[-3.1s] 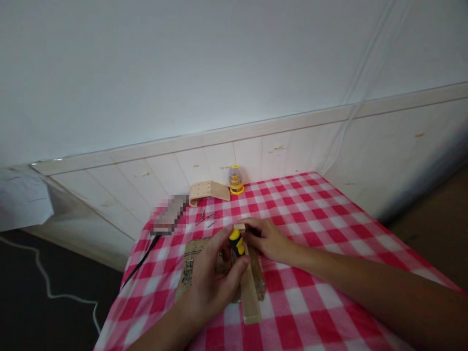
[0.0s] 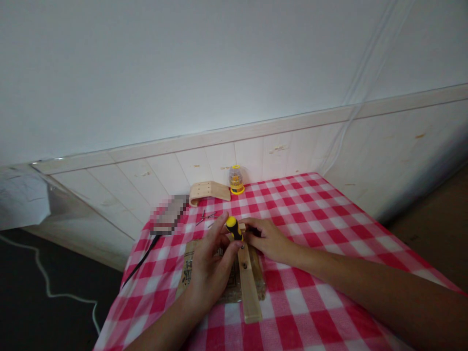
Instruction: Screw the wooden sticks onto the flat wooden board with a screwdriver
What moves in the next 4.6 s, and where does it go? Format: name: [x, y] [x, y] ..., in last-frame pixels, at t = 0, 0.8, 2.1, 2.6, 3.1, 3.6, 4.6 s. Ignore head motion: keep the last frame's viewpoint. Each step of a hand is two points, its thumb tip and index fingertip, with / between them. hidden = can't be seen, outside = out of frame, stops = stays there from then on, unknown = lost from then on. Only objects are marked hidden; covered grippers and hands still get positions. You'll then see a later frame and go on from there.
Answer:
yellow and black screwdriver: [234, 229] [234, 226] [235, 227] [229, 229] [230, 238] [235, 241] [237, 242]
left hand: [235, 239]/[222, 211] [236, 238]/[223, 210] [235, 241]/[226, 214] [232, 242]/[212, 211] [237, 250]/[216, 217] [242, 252]/[228, 224] [242, 254]/[231, 225]

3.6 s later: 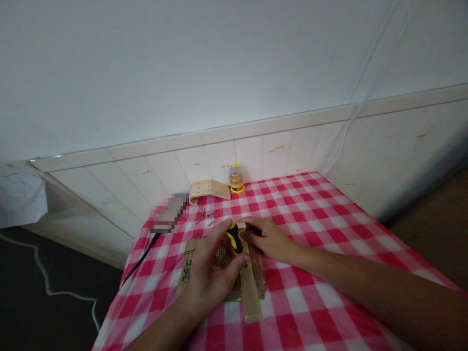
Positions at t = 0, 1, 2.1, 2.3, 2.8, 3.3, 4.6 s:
yellow and black screwdriver: [235, 240] [238, 241] [229, 233] [227, 226] [230, 226] stops
left hand: [242, 252]/[228, 223] [242, 253]/[231, 224] [236, 245]/[217, 215] [234, 238]/[211, 205] [234, 238]/[215, 207] [234, 239]/[222, 208] [233, 238]/[219, 207]

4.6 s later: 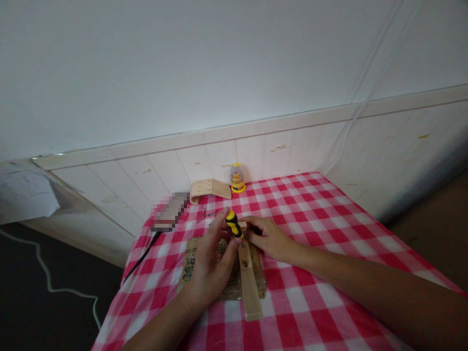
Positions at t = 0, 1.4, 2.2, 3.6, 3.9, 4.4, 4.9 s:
yellow and black screwdriver: [234, 224] [236, 237] [236, 238] [233, 228] [234, 227] [232, 229] [232, 236]
left hand: [234, 237]/[220, 206] [241, 248]/[229, 217] [240, 250]/[230, 218] [235, 238]/[225, 212] [235, 238]/[225, 210] [234, 237]/[237, 228] [237, 245]/[236, 235]

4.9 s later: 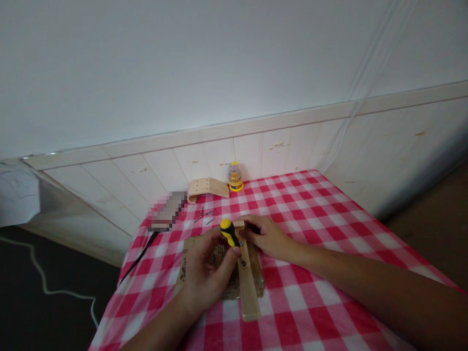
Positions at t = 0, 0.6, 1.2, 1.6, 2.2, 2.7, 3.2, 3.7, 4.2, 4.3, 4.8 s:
yellow and black screwdriver: [230, 235] [233, 236] [233, 235] [232, 235] [222, 227] [224, 228] [230, 230] [230, 229] [223, 231] [225, 233] [232, 236]
left hand: [234, 244]/[234, 234] [233, 248]/[223, 218] [237, 248]/[223, 225] [236, 247]/[222, 224] [232, 237]/[211, 216] [233, 236]/[216, 217] [234, 239]/[222, 220] [234, 238]/[230, 226] [231, 240]/[228, 228] [232, 243]/[228, 232] [237, 247]/[233, 236]

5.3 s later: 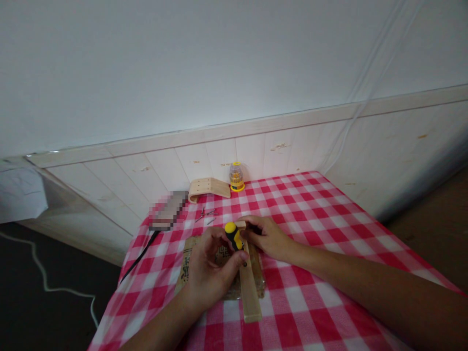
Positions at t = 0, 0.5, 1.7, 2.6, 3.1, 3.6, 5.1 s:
yellow and black screwdriver: [234, 237] [233, 238] [226, 227] [230, 226] [231, 226] [229, 232] [234, 237]
left hand: [243, 249]/[231, 242] [239, 248]/[232, 241] [236, 236]/[225, 224] [235, 235]/[232, 224] [234, 235]/[231, 222] [237, 244]/[229, 233] [239, 248]/[241, 242]

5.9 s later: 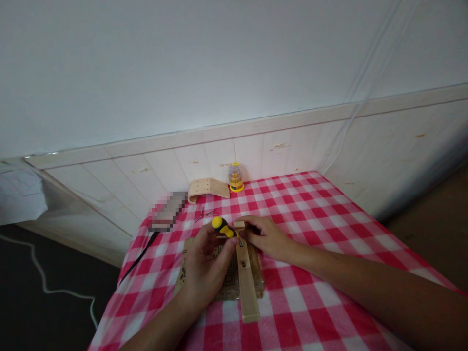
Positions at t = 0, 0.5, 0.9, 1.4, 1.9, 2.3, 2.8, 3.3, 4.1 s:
yellow and black screwdriver: [224, 228] [229, 230] [229, 230] [228, 230] [229, 239] [231, 238] [230, 236] [230, 237] [226, 235]
left hand: [234, 235]/[228, 228] [239, 238]/[233, 230] [239, 238]/[236, 230] [237, 238]/[234, 229] [238, 249]/[234, 237] [239, 249]/[238, 241] [237, 247]/[224, 215] [237, 248]/[222, 221] [235, 244]/[216, 216]

